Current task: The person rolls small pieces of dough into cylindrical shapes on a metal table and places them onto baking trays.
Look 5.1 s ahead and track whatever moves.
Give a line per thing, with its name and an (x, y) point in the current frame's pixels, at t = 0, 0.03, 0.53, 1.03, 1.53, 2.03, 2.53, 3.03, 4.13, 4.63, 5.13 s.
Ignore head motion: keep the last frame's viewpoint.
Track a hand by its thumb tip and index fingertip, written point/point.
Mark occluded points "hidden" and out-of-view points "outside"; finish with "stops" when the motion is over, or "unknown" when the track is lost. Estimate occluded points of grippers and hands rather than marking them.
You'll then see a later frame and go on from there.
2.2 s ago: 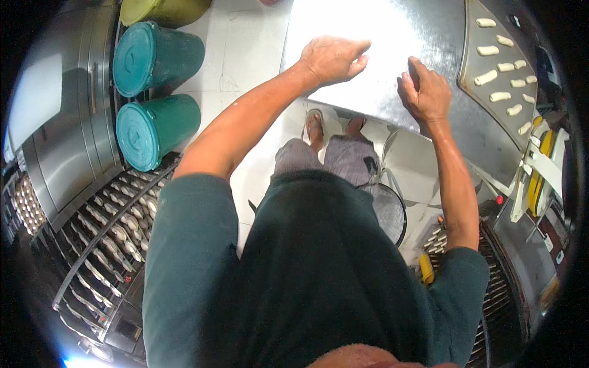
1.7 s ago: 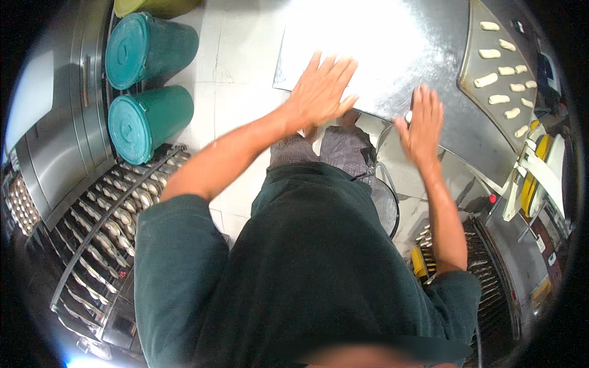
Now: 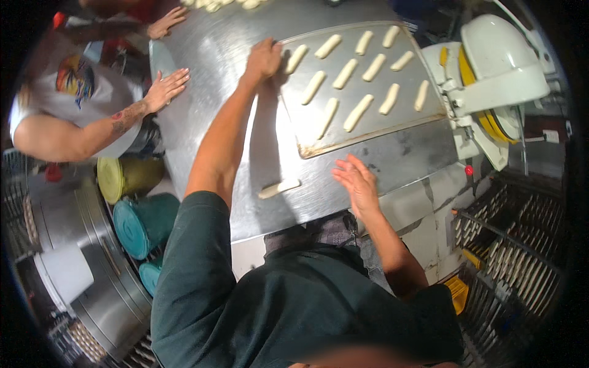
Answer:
metal baking tray: (357, 85) (363, 84) (378, 94) (396, 157) (440, 231) (458, 271) (456, 253) (460, 241) (459, 236) (471, 238) (471, 243)
left hand: (279, 47)/(272, 41) (287, 46)/(281, 42) (263, 47)/(262, 47) (259, 97)/(246, 115) (343, 226)/(326, 233) (428, 235)/(423, 232) (434, 227)/(433, 226) (432, 225)/(430, 224) (429, 224)/(426, 222) (454, 218)/(451, 220) (426, 223)/(424, 219)
right hand: (343, 164)/(343, 156) (345, 163)/(343, 155) (348, 135)/(328, 139) (376, 188)/(360, 186) (400, 272)/(393, 266) (415, 304)/(409, 300) (430, 279)/(423, 277) (442, 266)/(437, 266) (441, 259)/(437, 259) (427, 261)/(425, 258) (438, 245)/(435, 241)

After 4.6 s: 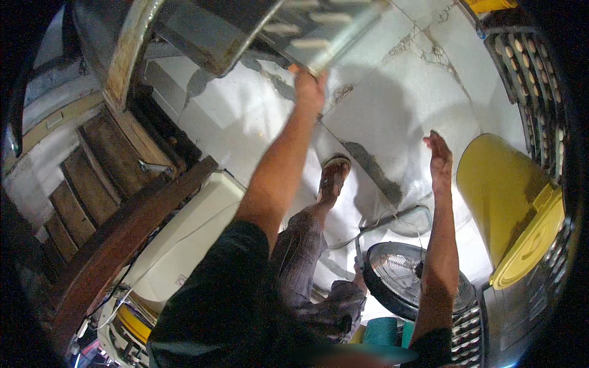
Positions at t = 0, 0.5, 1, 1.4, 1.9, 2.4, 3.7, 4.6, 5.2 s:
metal baking tray: (318, 28) (338, 49) hidden hidden hidden hidden hidden hidden hidden
rolled dough piece: outside outside outside outside outside outside (254, 363) stops
left hand: (308, 66)/(318, 64) (340, 209)/(338, 193) (325, 337)/(312, 320) (344, 353)/(338, 342) outside outside outside outside outside
right hand: (433, 138)/(428, 128) (354, 278)/(354, 261) (397, 351)/(402, 335) (411, 315)/(414, 310) outside outside (260, 363)/(253, 358) (237, 355)/(228, 353) outside

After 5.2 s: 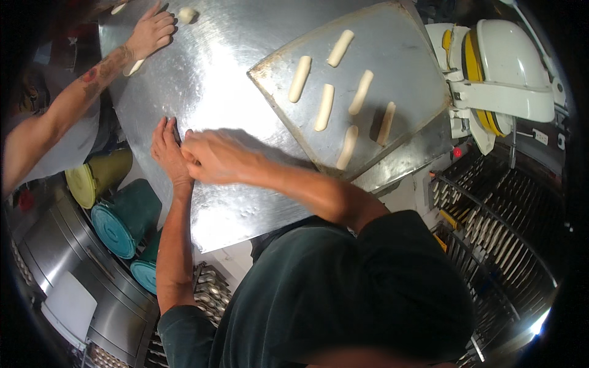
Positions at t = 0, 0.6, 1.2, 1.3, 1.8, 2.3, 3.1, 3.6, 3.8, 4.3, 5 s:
small dough piece: hidden hidden hidden hidden outside (228, 127) (257, 136) (274, 177) (292, 190) (285, 188) (278, 187)
small dough piece: hidden hidden hidden hidden hidden hidden hidden (249, 177) (178, 214) (190, 213) (205, 211)
dough ball: (187, 15) (187, 15) (187, 15) (187, 15) (187, 15) (201, 112) (188, 169) (183, 169) (183, 169) hidden hidden
left hand: (190, 132)/(172, 120) (191, 133)/(173, 121) (195, 135)/(177, 122) (194, 135)/(177, 121) (196, 134)/(178, 121) (204, 143)/(182, 122) (195, 177)/(179, 167) (247, 181)/(248, 167) (186, 211)/(186, 201) (217, 185)/(205, 179) (221, 199)/(204, 191)
right hand: (192, 160)/(191, 151) (267, 59)/(271, 41) outside outside outside (229, 138)/(212, 114) (259, 143)/(249, 122) (279, 183)/(276, 171) (291, 193)/(289, 185) (235, 163)/(238, 153) (249, 178)/(240, 163)

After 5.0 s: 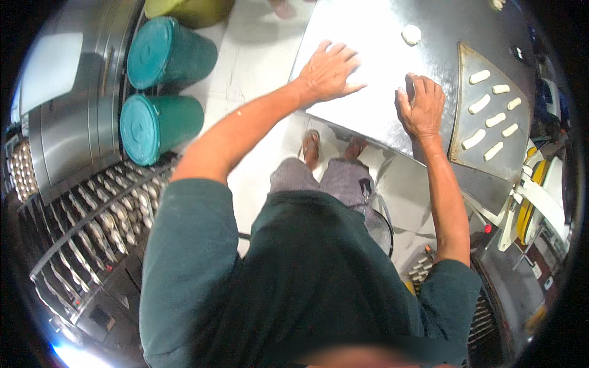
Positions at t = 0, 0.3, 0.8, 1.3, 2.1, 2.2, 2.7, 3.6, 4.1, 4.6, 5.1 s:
small dough piece: (420, 116) (413, 115) hidden hidden hidden (399, 134) (434, 125) (411, 109) (516, 145) (511, 152) (511, 152)
small dough piece: (330, 75) (332, 82) hidden hidden hidden hidden hidden (343, 57) (348, 86) (491, 158) (513, 155)
left hand: (364, 79)/(354, 59) (351, 76)/(340, 66) (346, 86)/(333, 77) (352, 81)/(333, 73) (350, 93)/(338, 73) (345, 118)/(336, 86) (360, 89)/(349, 55) (349, 47)/(340, 13) (347, 92)/(357, 82) (495, 163)/(493, 147) (452, 141)/(451, 130)
right hand: (400, 89)/(410, 73) (408, 92)/(410, 79) (399, 98)/(409, 83) (400, 96)/(408, 84) (392, 107)/(407, 88) (385, 135)/(407, 112) (394, 96)/(420, 78) (397, 113)/(412, 90) (506, 143)/(507, 146) (483, 164)/(489, 158) (503, 150)/(508, 160)

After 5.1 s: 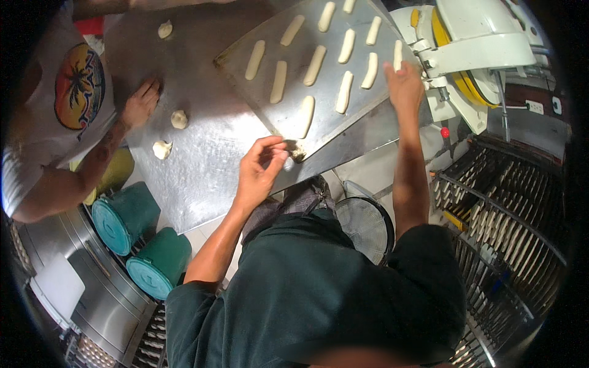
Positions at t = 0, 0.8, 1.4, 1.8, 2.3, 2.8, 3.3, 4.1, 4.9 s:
metal baking tray: (318, 74) (331, 69) (344, 136) (400, 215) (424, 247) (433, 224) (435, 211) (436, 210) (449, 204)
rolled dough piece: (344, 92) (350, 94) (369, 171) (395, 246) (415, 268) (427, 238) (434, 223) (436, 222) hidden
rolled dough piece: (306, 117) (312, 121) (338, 201) (367, 254) (398, 266) (416, 237) (423, 228) (426, 231) hidden
small dough piece: (370, 70) (377, 73) (394, 146) (421, 240) (432, 269) (439, 239) (445, 220) hidden hidden
small dough piece: (398, 55) (403, 56) (413, 119) (434, 227) (438, 266) (440, 237) (447, 214) hidden hidden
left hand: (285, 152)/(281, 139) (242, 33)/(234, 42) (262, 120)/(253, 136) (370, 174)/(354, 172) (424, 205)/(416, 200) (429, 191)/(424, 188) (425, 191)/(419, 190) (419, 205)/(413, 201) (422, 205)/(422, 199)
right hand: (380, 67)/(399, 64) (345, 120)/(357, 117) (364, 204)/(354, 197) (376, 260)/(369, 252) (389, 279)/(384, 270) (410, 250)/(407, 246) (419, 235)/(417, 236) (419, 228)/(416, 225) (448, 204)/(443, 202)

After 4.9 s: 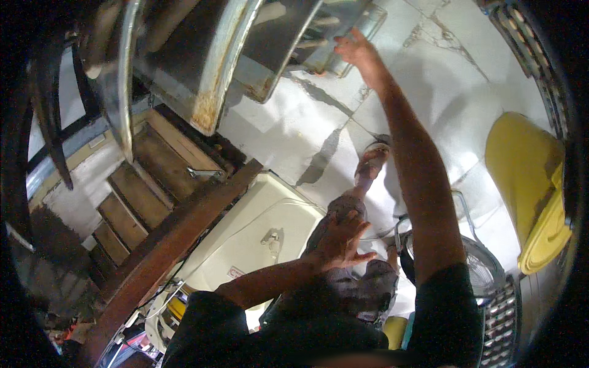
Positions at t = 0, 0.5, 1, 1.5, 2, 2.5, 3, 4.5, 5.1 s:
metal baking tray: (336, 39) (321, 25) (321, 25) (321, 25) hidden hidden hidden hidden hidden
black floor fan: (460, 267) (460, 267) (467, 269) (465, 248) (491, 253) (496, 259) (490, 283) hidden hidden
left hand: (372, 255)/(368, 224) (366, 251)/(375, 226) (438, 305)/(459, 276) (449, 284)/(467, 262) (487, 286)/(503, 270) (491, 284)/(508, 273) (459, 306)/(470, 301) (345, 366)/(341, 367) (353, 364)/(347, 365)
right hand: (339, 44)/(344, 33) (374, 218)/(384, 200) (431, 319)/(430, 313) (432, 282)/(439, 257) (425, 297)/(418, 278) (372, 296)/(363, 287) (386, 329)/(380, 322) (342, 366)/(333, 365) (347, 361)/(336, 361)

